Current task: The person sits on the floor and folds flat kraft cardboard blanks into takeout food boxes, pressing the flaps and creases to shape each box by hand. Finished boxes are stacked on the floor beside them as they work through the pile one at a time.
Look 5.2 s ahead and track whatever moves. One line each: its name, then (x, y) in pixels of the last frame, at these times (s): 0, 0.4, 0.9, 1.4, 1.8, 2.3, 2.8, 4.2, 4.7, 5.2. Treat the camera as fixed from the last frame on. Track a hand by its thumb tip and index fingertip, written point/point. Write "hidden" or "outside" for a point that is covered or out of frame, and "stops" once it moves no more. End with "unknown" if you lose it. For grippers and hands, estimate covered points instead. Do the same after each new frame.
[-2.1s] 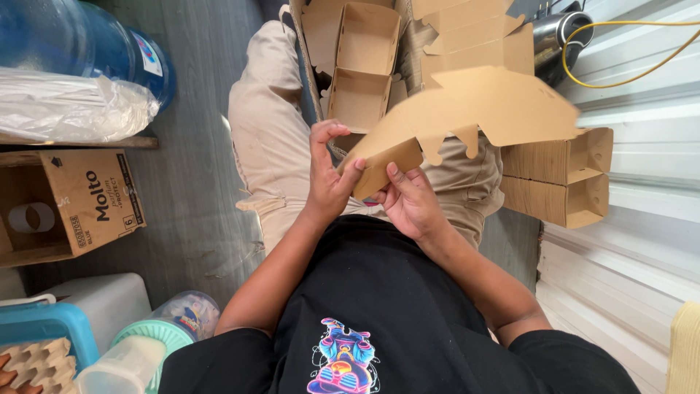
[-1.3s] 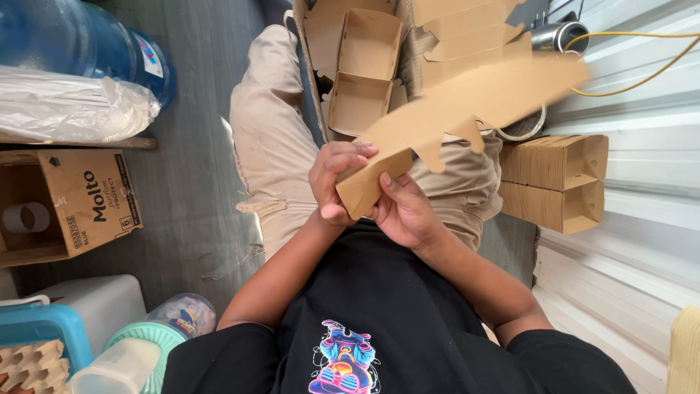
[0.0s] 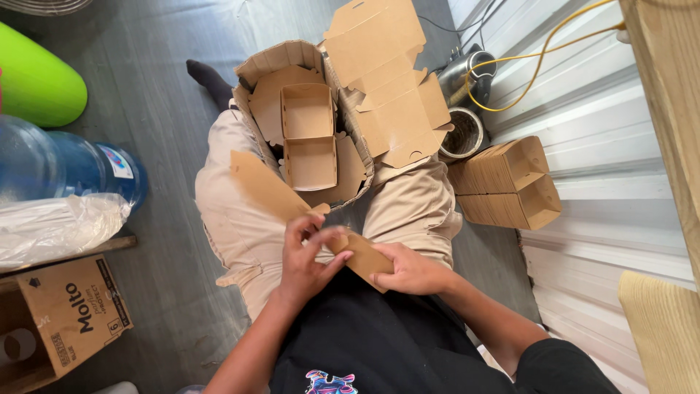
kraft cardboard takeout box blank: (312, 219) (353, 221) (346, 228) (341, 222) (341, 226) (340, 224) (344, 221) (372, 209) (381, 225) (398, 244)
left hand: (349, 253)/(336, 230) (348, 277)/(359, 258) (342, 289)/(346, 278) (346, 281)/(348, 268) (347, 291)/(344, 275) (353, 282)/(340, 267) (351, 284)/(345, 263) (335, 269)/(301, 198) (320, 233)/(337, 232) (340, 266)/(344, 247)
right hand: (373, 277)/(359, 261) (366, 273)/(356, 262) (362, 269)/(355, 273) (362, 269)/(349, 260) (361, 276)/(350, 275) (356, 274)/(349, 278) (357, 273)/(350, 275) (361, 304)/(333, 236) (349, 274)/(348, 269) (350, 267)/(351, 271)

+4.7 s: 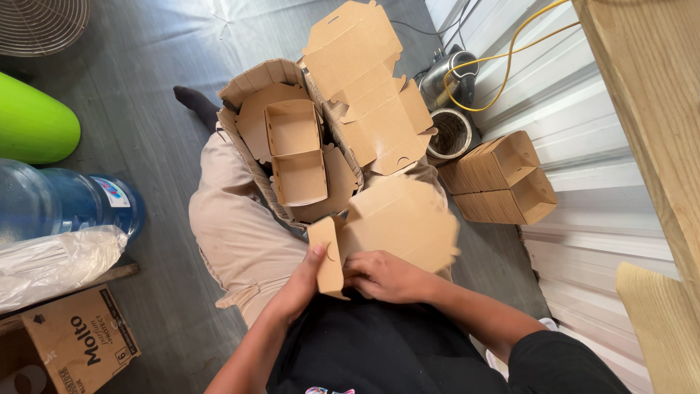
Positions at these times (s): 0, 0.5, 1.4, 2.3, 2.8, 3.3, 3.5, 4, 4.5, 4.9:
kraft cardboard takeout box blank: (377, 232) (395, 250) (394, 246) (394, 242) (396, 242) (344, 205) (345, 200) (352, 203) (357, 200) (361, 198)
left hand: (318, 245)/(335, 242) (339, 277)/(341, 257) (341, 291)/(325, 263) (344, 282)/(333, 256) (345, 264)/(341, 242) (348, 262)/(339, 250) (343, 256)/(325, 253) (335, 241)/(320, 246) (345, 246)/(330, 247) (342, 243)/(329, 246)
right hand: (349, 284)/(347, 279) (349, 277)/(351, 281) (352, 287)/(345, 281) (352, 280)/(365, 275) (348, 277)/(344, 270) (366, 226)/(358, 216) (361, 240)/(354, 229) (361, 244)/(348, 230) (365, 242)/(356, 227) (366, 246)/(356, 229)

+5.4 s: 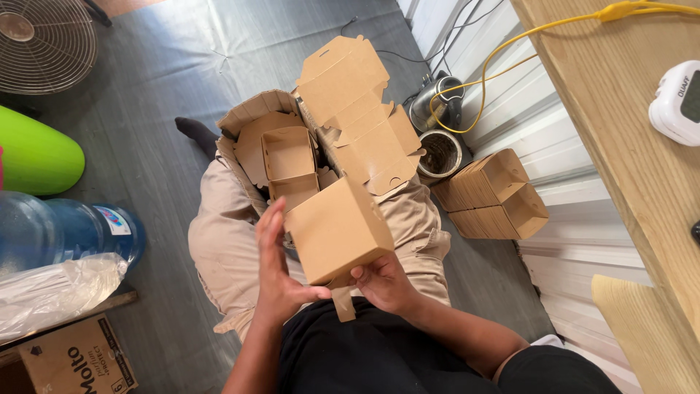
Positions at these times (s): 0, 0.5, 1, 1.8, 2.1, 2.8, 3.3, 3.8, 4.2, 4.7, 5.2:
kraft cardboard takeout box blank: (338, 233) (342, 235) (344, 236) (343, 233) (342, 233) (336, 204) (297, 226) (322, 233) (343, 235) (334, 229) (334, 223)
left hand: (328, 295)/(277, 220) (347, 283)/(312, 212) (352, 280)/(316, 212) (352, 278)/(316, 216) (345, 279)/(313, 211) (332, 247)/(349, 239) (287, 244)/(301, 239) (307, 246)/(309, 240) (317, 249)/(316, 238) (313, 243)/(308, 235) (318, 243)/(312, 238)
right hand: (361, 270)/(347, 262) (362, 268)/(345, 254) (362, 266)/(348, 251) (356, 270)/(351, 262) (346, 277)/(343, 260) (338, 264)/(333, 240) (372, 236)/(371, 218) (370, 242)/(345, 225) (353, 246)/(345, 253) (366, 241)/(338, 245) (364, 239)/(341, 253)

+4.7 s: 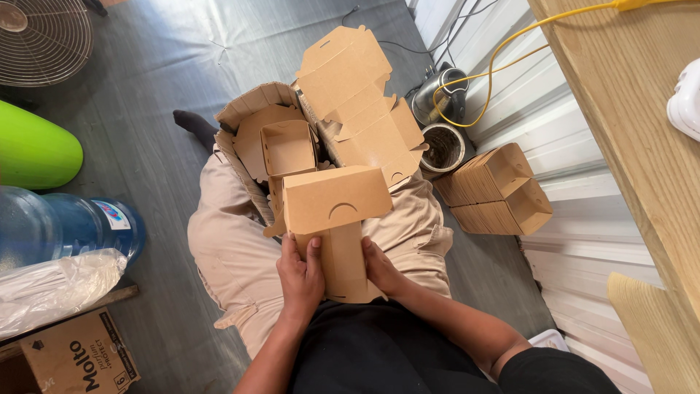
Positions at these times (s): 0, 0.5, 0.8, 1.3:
kraft cardboard takeout box blank: (335, 224) (335, 218) (330, 224) (357, 227)
left hand: (314, 238)/(309, 231) (319, 239)/(313, 233) (317, 240)/(312, 232) (336, 243)/(330, 236)
right hand: (367, 236)/(339, 240) (365, 234)/(342, 248) (354, 244)/(345, 262) (376, 220)/(368, 215)

